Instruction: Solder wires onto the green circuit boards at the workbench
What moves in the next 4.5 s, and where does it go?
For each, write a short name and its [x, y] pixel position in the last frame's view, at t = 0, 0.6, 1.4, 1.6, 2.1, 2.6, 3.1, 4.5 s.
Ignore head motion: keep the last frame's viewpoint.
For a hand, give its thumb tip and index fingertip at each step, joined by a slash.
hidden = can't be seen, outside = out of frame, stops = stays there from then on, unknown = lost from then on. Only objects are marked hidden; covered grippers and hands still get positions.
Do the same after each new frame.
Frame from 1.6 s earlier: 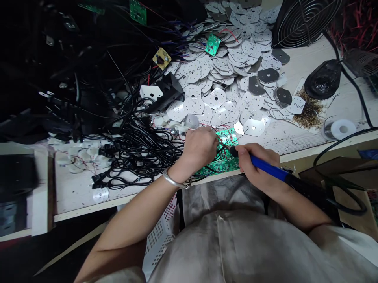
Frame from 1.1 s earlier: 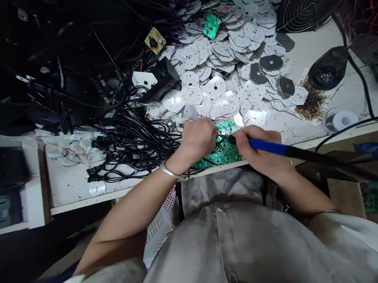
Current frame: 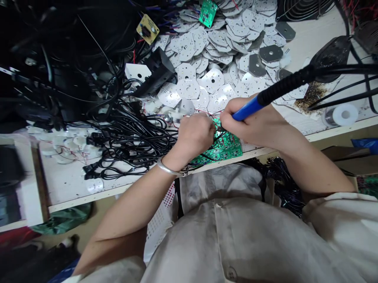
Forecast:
blue soldering iron: [248, 109] [284, 115] [249, 154] [249, 154] [248, 153] [248, 154] [247, 153] [244, 160]
left hand: [210, 126]/[208, 127] [209, 127]/[209, 131] [209, 127]/[209, 131] [210, 126]/[209, 131] [209, 127]/[208, 131] [210, 127]/[209, 132] [209, 127]/[209, 133] [198, 130]/[198, 128]
right hand: [219, 116]/[230, 125] [241, 104]/[240, 119] [237, 141]/[232, 132] [237, 141]/[233, 132] [235, 140]/[233, 132] [235, 139]/[233, 131] [235, 140]/[232, 131] [234, 144]/[232, 138]

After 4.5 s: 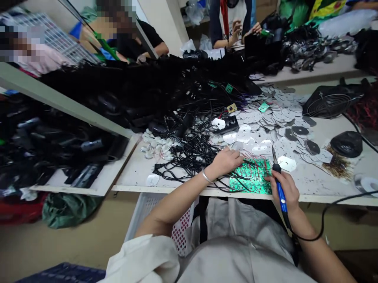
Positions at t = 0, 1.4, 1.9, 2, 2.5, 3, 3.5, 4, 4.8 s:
blue soldering iron: [281, 193] [277, 191] [296, 196] [293, 201] [287, 202] [285, 205] [286, 204] [289, 210] [314, 226]
left hand: [244, 161]/[241, 160] [228, 95]/[228, 96] unknown
right hand: [271, 178]/[274, 171] [269, 179]/[271, 171] [282, 180]/[282, 172] [279, 185]/[280, 177] [273, 187]/[271, 181] [273, 188]/[271, 185] [273, 188]/[271, 184] [274, 189]/[273, 188] [292, 202]/[297, 197]

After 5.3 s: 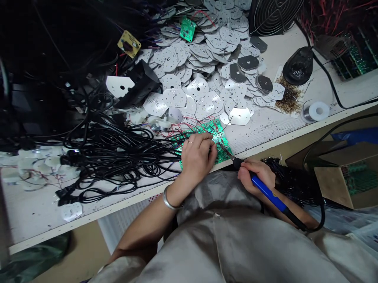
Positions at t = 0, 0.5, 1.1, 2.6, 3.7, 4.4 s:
blue soldering iron: [262, 187] [258, 191] [264, 191] [270, 189] [264, 192] [269, 191]

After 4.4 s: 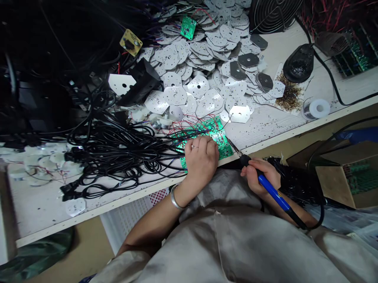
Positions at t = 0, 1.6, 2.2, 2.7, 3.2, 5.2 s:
blue soldering iron: [269, 187] [247, 163] [245, 163] [256, 164] [271, 164] hidden
left hand: [214, 144]/[215, 145] outside/[43, 4] [101, 51]/[104, 59] unknown
right hand: [247, 168]/[249, 164] [239, 144]/[239, 144] [241, 148]/[239, 148] unknown

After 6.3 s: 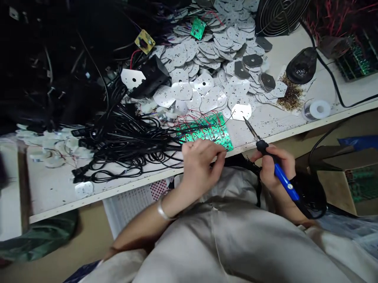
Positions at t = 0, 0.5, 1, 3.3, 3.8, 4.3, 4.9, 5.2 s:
blue soldering iron: [282, 178] [273, 193] [267, 194] [283, 187] [277, 192] [278, 192] [279, 191] [302, 183]
right hand: [264, 158]/[267, 151] [254, 177]/[253, 173] [247, 175]/[247, 173] [258, 170]/[262, 166] [252, 175]/[256, 171] unknown

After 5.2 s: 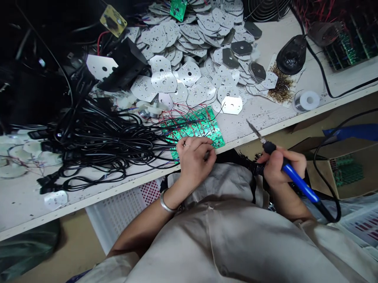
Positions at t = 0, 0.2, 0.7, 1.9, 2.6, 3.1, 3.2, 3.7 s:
blue soldering iron: [294, 176] [316, 160] [320, 128] [339, 60] stops
left hand: [213, 147]/[214, 152] [213, 148]/[214, 152] [211, 147]/[212, 151] [175, 130]/[171, 123] [177, 133]/[168, 129] [178, 132]/[175, 127] [178, 133]/[176, 127] [178, 134]/[174, 122]
right hand: [270, 152]/[279, 151] [298, 136]/[300, 138] [310, 102]/[313, 100] [193, 124]/[192, 116] [193, 129]/[194, 120] [192, 128]/[193, 121] [193, 128]/[193, 121] [197, 128]/[187, 111]

